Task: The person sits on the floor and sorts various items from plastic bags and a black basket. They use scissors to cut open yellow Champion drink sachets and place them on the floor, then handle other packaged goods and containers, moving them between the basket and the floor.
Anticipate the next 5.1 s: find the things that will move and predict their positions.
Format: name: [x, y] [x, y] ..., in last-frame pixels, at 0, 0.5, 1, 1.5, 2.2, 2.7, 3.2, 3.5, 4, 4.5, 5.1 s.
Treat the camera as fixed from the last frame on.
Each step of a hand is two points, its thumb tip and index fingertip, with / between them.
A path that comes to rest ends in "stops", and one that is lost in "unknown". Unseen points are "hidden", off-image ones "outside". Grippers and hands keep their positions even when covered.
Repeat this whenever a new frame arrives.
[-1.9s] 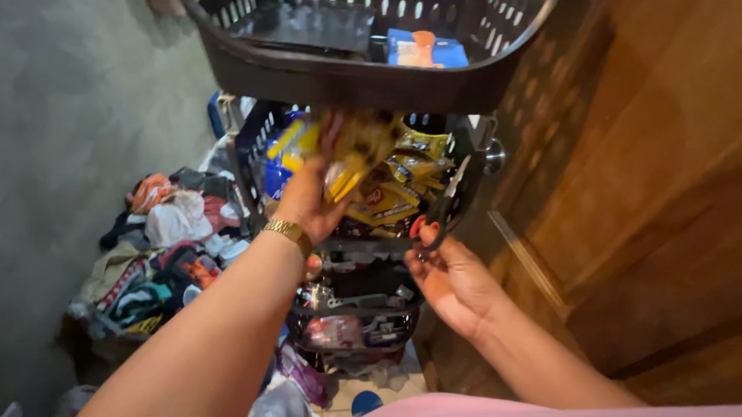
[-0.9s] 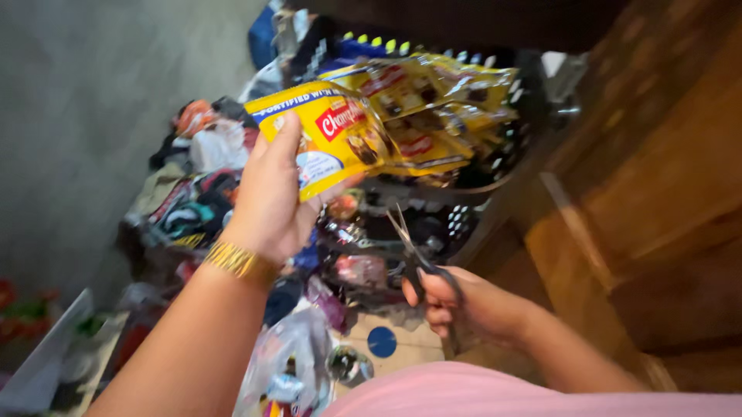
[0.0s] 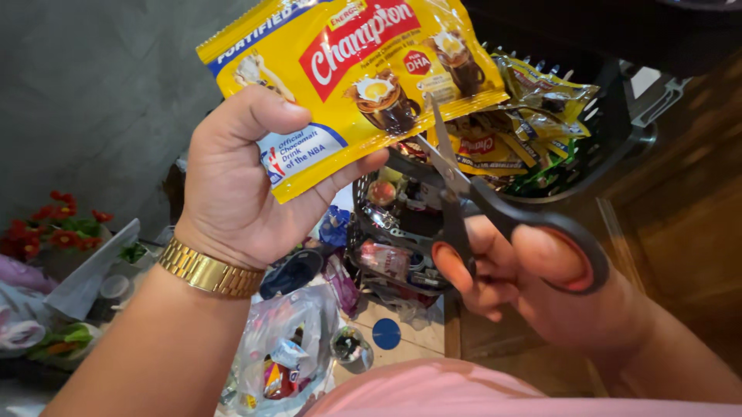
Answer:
black scissors with orange-lined handles: [475, 206] [472, 204] [466, 202] [457, 186] [452, 169] [451, 151] [455, 151] [453, 165] [458, 166] [455, 159] [465, 166]
yellow Champion twin sachet: [354, 72] [386, 81] [378, 74] [385, 86] [395, 98] [404, 112] [415, 135] [417, 145] [425, 162] [422, 162] [418, 198]
left hand: [292, 108]/[345, 58] [328, 113]/[383, 69] [321, 110]/[371, 62] [330, 120]/[386, 80] [340, 134]/[397, 91] [351, 149]/[411, 110] [364, 170]/[422, 123] [371, 177]/[425, 135] [364, 179]/[421, 144] [373, 188]/[431, 162] [400, 203]/[447, 197]
right hand: [539, 239]/[453, 276] [517, 235]/[472, 263] [498, 244]/[464, 280] [478, 217]/[465, 270] [457, 204]/[461, 263] [473, 178]/[448, 220] [478, 175]/[465, 229] [460, 189]/[469, 245] [473, 186]/[470, 240] [460, 179]/[458, 228] [483, 152]/[452, 229]

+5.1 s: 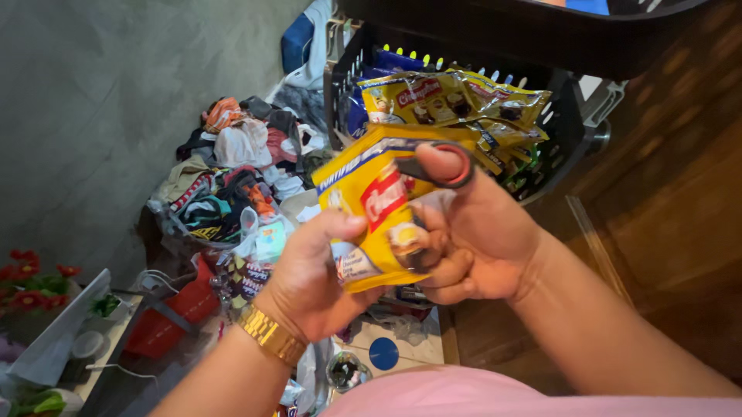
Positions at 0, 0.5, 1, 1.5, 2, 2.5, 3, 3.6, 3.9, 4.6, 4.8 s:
black scissors with orange-lined handles: [423, 170] [437, 234] [468, 301] [472, 275] [413, 315] [383, 342] [377, 343] [351, 331] [350, 332] [367, 352] [367, 355]
yellow Champion twin sachet: [377, 208] [400, 258] [406, 308] [380, 283] [375, 296] [355, 327] [351, 329] [327, 323] [329, 324] [347, 345] [346, 345]
round blue lid: [384, 353] [384, 353] [384, 353] [384, 353] [384, 353] [384, 353] [384, 353] [384, 353] [384, 353] [427, 375] [428, 351]
left hand: [358, 217]/[408, 203] [392, 270]/[423, 261] [401, 314]/[398, 308] [389, 291]/[389, 287] [391, 309]/[388, 302] [373, 335]/[366, 330] [369, 336]/[366, 336] [343, 329]/[340, 327] [342, 331]/[340, 329] [358, 353]/[355, 349] [357, 351]/[355, 349]
right hand: [441, 152]/[416, 240] [495, 215]/[474, 281] [439, 312]/[444, 302] [450, 285]/[439, 285] [414, 326]/[423, 331] [388, 351]/[393, 339] [393, 366]/[391, 344] [405, 348]/[400, 337] [399, 361]/[398, 353] [397, 348]/[398, 356] [395, 332]/[401, 344]

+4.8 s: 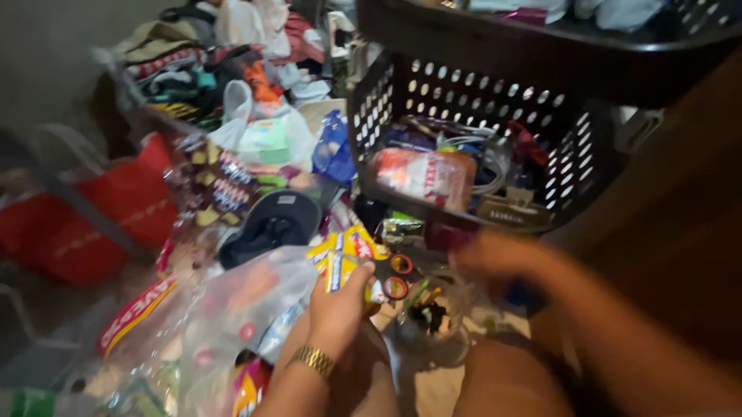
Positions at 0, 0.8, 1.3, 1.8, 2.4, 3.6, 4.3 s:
black scissors with orange-lined handles: [385, 275] [384, 251] [372, 264] [394, 277] [378, 295] [391, 292] [391, 292]
yellow Champion twin sachet: [345, 255] [357, 235] [343, 250] [366, 264] [354, 271] [376, 295] hidden
small glass bottle with pale green cap: hidden outside [490, 92] [540, 196] [539, 175] [575, 223] [529, 215]
beige hair claw clip: [512, 212] [512, 212] [512, 212] [512, 212] [512, 212] [492, 188] [494, 184]
left hand: [369, 261]/[362, 260] [371, 243]/[373, 244] [360, 253]/[351, 264] [381, 265]/[379, 274] [367, 281]/[359, 287] [472, 185]/[469, 185] [493, 212]/[493, 187]
right hand: [451, 225]/[459, 250] outside outside [550, 170]/[559, 148] [535, 165]/[544, 153] [567, 191]/[556, 172] [522, 221]/[510, 178]

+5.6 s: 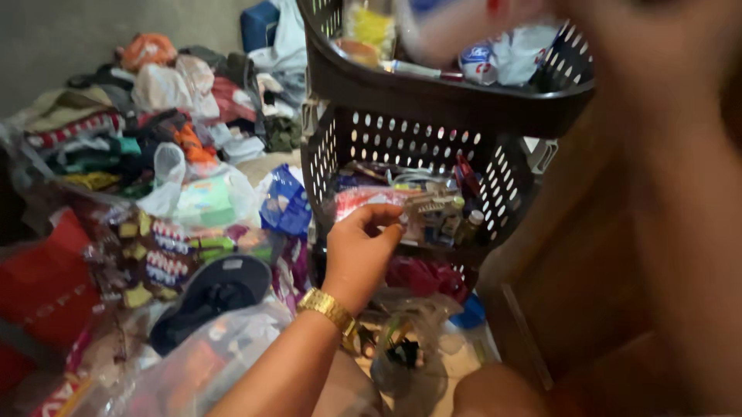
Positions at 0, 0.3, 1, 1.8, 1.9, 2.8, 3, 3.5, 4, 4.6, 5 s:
beige hair claw clip: [431, 214] [431, 214] [431, 214] [431, 214] [431, 214] [431, 214] [431, 214] [431, 214] [431, 214] [425, 207] [420, 201]
white plastic-wrapped roll with red and blue print: hidden [473, 194] [483, 173] [474, 166] stops
crumpled white plastic bag with blue logo: [508, 56] [508, 56] [508, 56] [503, 52] [495, 47] [433, 227] [411, 211] [401, 153] [415, 145] [423, 145] [397, 152]
red and white Texas packet: [365, 204] [365, 204] [365, 204] [365, 204] [365, 204] [365, 204] [365, 204] [365, 204] [365, 204] [365, 204] [380, 200]
left hand: [399, 226]/[400, 215] [406, 239]/[409, 230] [433, 244]/[434, 231] [444, 230]/[448, 220] [440, 231]/[445, 221] [426, 239]/[413, 211] [394, 226]/[395, 220] [364, 174]/[354, 172] [394, 168]/[390, 163] [404, 190]/[392, 160] [370, 234]/[381, 192]

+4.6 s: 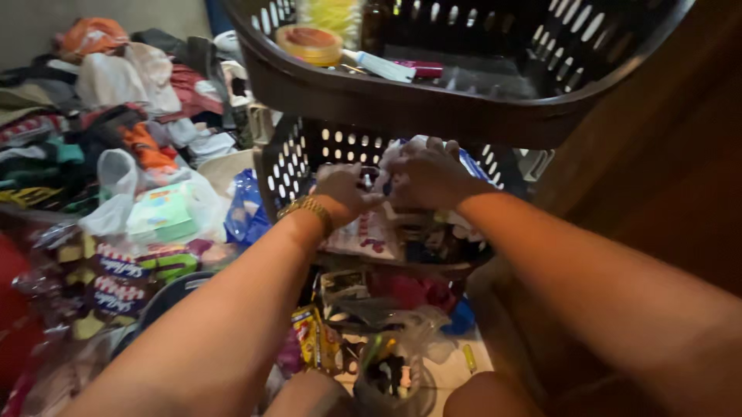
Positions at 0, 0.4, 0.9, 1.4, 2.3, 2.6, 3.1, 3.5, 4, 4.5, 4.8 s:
beige hair claw clip: [404, 218] [398, 221] [390, 253] [384, 249] [384, 249] [384, 249] [397, 242] [408, 249] [394, 232] [399, 239] hidden
crumpled white plastic bag with blue logo: [400, 164] [360, 182] stops
bunch of small tubes and brown bottle: [388, 66] [388, 66] [388, 66] [357, 65] outside outside [569, 149] [439, 238] [435, 213] [433, 215] [360, 227]
red and white Texas packet: [365, 234] [352, 234] [349, 235] [303, 226] [303, 226] [303, 226] [303, 226] [303, 226] [303, 226] [308, 235] [293, 237]
left hand: [379, 200]/[364, 165] [341, 257]/[353, 205] [330, 235]/[335, 210] [338, 225]/[345, 209] [334, 229]/[347, 216] [348, 224]/[360, 213] [360, 230]/[370, 217] [395, 252]/[392, 237] [387, 241]/[374, 231] [362, 242]/[367, 220] [321, 234]/[334, 227]
right hand: [390, 205]/[382, 171] [398, 246]/[384, 229] [385, 269]/[363, 234] [372, 47]/[396, 56] outside outside [544, 172]/[531, 146] [443, 255]/[451, 229] [431, 238]/[440, 230] [432, 237]/[438, 216] [371, 243]/[378, 228]

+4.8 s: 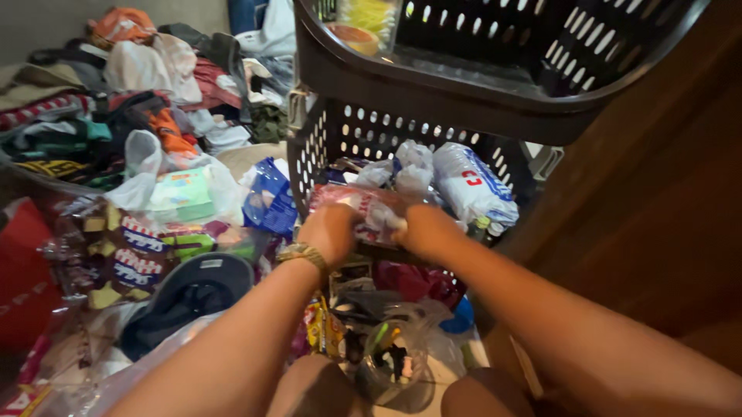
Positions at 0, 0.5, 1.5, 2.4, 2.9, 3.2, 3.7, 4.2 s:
bunch of small tubes and brown bottle: [390, 220] [382, 234] [382, 234] hidden hidden hidden hidden hidden
round orange container: [352, 39] [352, 39] [317, 25] [311, 79] [326, 119] [318, 205] [354, 198] [353, 208]
small pink-handled metal tool: hidden hidden [375, 23] [395, 40] outside [429, 146] [383, 222] [394, 232]
red and white Texas packet: [348, 206] [365, 200] stops
left hand: [352, 224]/[364, 220] [351, 220]/[361, 206] outside [307, 60]/[311, 49] [323, 108]/[322, 103] [315, 190]/[326, 188] [347, 198]/[327, 166] [343, 285]/[345, 278]
right hand: [398, 237]/[404, 225] [379, 207]/[393, 205] outside [329, 27]/[333, 53] outside [368, 118]/[396, 149] [371, 201]/[371, 188] [407, 280]/[409, 272]

